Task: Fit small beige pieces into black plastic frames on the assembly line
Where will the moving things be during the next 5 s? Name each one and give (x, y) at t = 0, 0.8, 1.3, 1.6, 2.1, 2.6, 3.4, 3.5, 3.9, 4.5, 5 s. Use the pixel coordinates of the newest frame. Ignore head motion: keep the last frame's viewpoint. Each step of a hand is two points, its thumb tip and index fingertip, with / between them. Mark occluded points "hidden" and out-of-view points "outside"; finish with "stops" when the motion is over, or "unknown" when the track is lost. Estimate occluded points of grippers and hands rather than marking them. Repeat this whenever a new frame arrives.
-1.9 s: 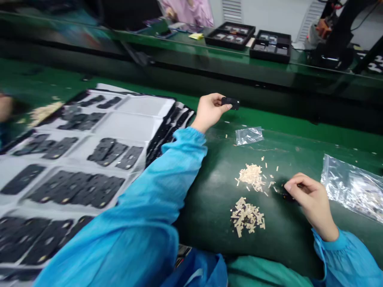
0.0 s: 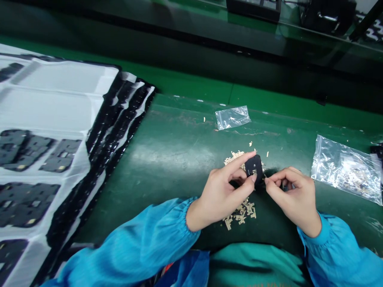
black plastic frame: (254, 170) (255, 172) (254, 172) (255, 173) (255, 173) (256, 172) (261, 173) (260, 169) (263, 172) (298, 136) (324, 109)
left hand: (252, 177)/(255, 154) (253, 179)/(258, 155) (253, 180)/(258, 155) (254, 180)/(259, 156) (255, 180)/(260, 155) (255, 177)/(258, 152) (260, 176)/(262, 154) (259, 173)/(259, 154) (260, 175)/(259, 159) (251, 168)/(253, 155) (249, 202)/(246, 198)
right hand: (269, 179)/(268, 186) (267, 182)/(267, 189) (265, 184)/(266, 187) (264, 183)/(267, 188) (264, 184)/(267, 188) (268, 181)/(267, 183) (264, 185)/(266, 195) (267, 180)/(265, 188) (259, 185)/(260, 186) (295, 151)/(291, 147) (258, 205)/(254, 202)

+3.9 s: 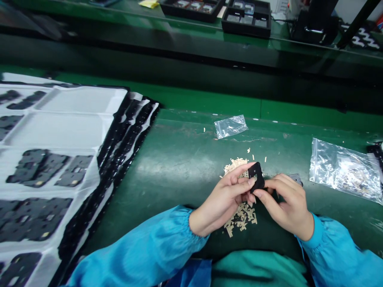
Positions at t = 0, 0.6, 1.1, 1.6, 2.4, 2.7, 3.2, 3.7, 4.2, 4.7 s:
black plastic frame: (256, 176) (286, 141) (308, 115) stops
small beige-backed adhesive piece: hidden hidden hidden (257, 212) (258, 189) (259, 185) (259, 186) (257, 188) (261, 186) (259, 199)
left hand: (257, 180)/(257, 164) (249, 174)/(251, 161) (249, 208)/(246, 204) (247, 213)/(245, 210) (254, 187)/(253, 195) (255, 183)/(255, 191) (256, 185)/(263, 187) (254, 188)/(259, 191) (250, 183)/(253, 186) (253, 199)/(256, 206)
right hand: (257, 189)/(258, 191) (290, 155)/(288, 151) (259, 210)/(255, 207) (262, 214)/(261, 212) (258, 195)/(258, 190) (260, 188)/(260, 190) (262, 188)/(260, 192) (262, 189)/(258, 193) (264, 188)/(262, 193) (262, 199)/(262, 205)

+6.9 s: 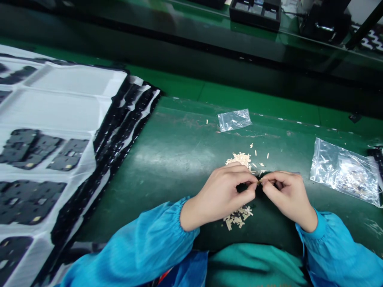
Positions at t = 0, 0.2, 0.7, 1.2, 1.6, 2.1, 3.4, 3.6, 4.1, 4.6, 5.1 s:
black plastic frame: hidden hidden hidden hidden hidden hidden (291, 174) (275, 180) (264, 181) (256, 174) (246, 168)
small beige-backed adhesive piece: (259, 182) (256, 178) (264, 194) (263, 187) (262, 185) (264, 184) (321, 144) (297, 141) (271, 146) (268, 152) (264, 174)
left hand: (255, 185)/(258, 188) (251, 180)/(255, 184) (265, 200)/(251, 201) (262, 189)/(262, 191) (259, 186)/(261, 191) (266, 186)/(260, 189) (287, 171)/(278, 174) (267, 177)/(266, 167) (251, 186)/(259, 170) (259, 177)/(257, 173) (250, 170)/(246, 153)
right hand: (266, 182)/(261, 187) (264, 176)/(265, 187) (262, 198)/(265, 192) (263, 188)/(267, 188) (261, 187)/(265, 188) (261, 185)/(263, 188) (326, 152)/(322, 148) (292, 168)/(296, 145) (273, 171)/(274, 149) (266, 177)/(269, 155) (267, 177)/(266, 180)

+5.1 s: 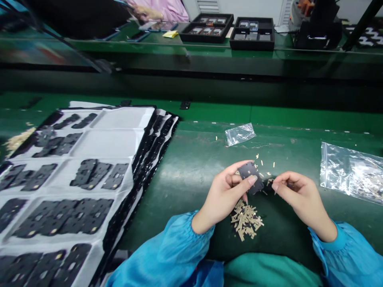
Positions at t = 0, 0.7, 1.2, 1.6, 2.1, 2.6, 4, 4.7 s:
black plastic frame: (251, 178) (253, 184) (254, 187) (255, 187) (255, 188) (255, 188) (261, 186) (263, 181)
small beige-backed adhesive piece: (270, 183) (264, 195) (264, 197) (264, 198) (265, 199) (264, 198) hidden hidden
left hand: (256, 179)/(253, 163) (257, 186)/(258, 169) (258, 188)/(259, 171) (259, 189)/(261, 172) (260, 189)/(261, 173) (261, 189)/(262, 172) (261, 185)/(260, 170) (262, 179)/(260, 169)
right hand: (273, 185)/(273, 188) (265, 196)/(268, 202) (266, 199)/(269, 206) (266, 200)/(267, 205) (267, 201)/(267, 205) (267, 200)/(268, 204) (264, 201)/(270, 207) (268, 188)/(266, 199)

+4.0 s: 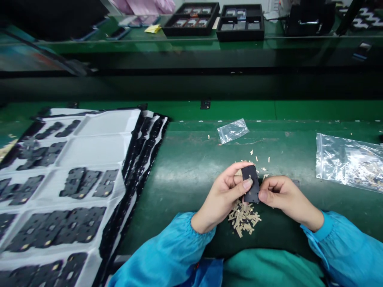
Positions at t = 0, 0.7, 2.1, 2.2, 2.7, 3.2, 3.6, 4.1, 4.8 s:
black plastic frame: (251, 184) (253, 179) (288, 116) stops
small beige-backed adhesive piece: hidden hidden hidden hidden (249, 205) (250, 192) (254, 192) (257, 186) (259, 184)
left hand: (254, 181)/(254, 166) (255, 176)/(254, 165) (242, 171)/(245, 168) (243, 173)/(245, 173) (243, 203)/(246, 210) (248, 191)/(247, 200) (251, 189)/(253, 196) (253, 187)/(253, 195) (253, 187)/(262, 181)
right hand: (256, 198)/(265, 203) (261, 185)/(260, 195) (255, 206)/(253, 205) (255, 207)/(254, 208) (254, 206)/(254, 209) (253, 195)/(252, 202) (255, 196)/(254, 199) (259, 189)/(258, 192) (261, 185)/(259, 188)

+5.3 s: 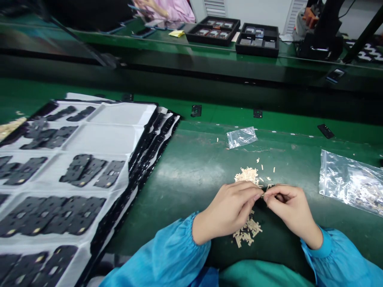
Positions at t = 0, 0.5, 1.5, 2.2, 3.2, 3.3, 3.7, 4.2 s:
small beige-backed adhesive piece: (264, 195) (262, 197) (261, 198) (261, 199) (260, 196) (260, 196) (257, 192) (260, 195)
left hand: (255, 196)/(266, 197) (256, 197)/(262, 202) (252, 191)/(252, 196) (259, 201)/(263, 204) (256, 200)/(261, 206) (255, 202)/(260, 207) (252, 195)/(254, 201) (258, 195)/(255, 202)
right hand: (266, 198)/(262, 202) (268, 202)/(261, 205) (266, 204)/(261, 206) (264, 200)/(261, 205) (265, 198)/(260, 202) (266, 198)/(261, 203) (265, 194)/(264, 192) (266, 195)/(262, 199)

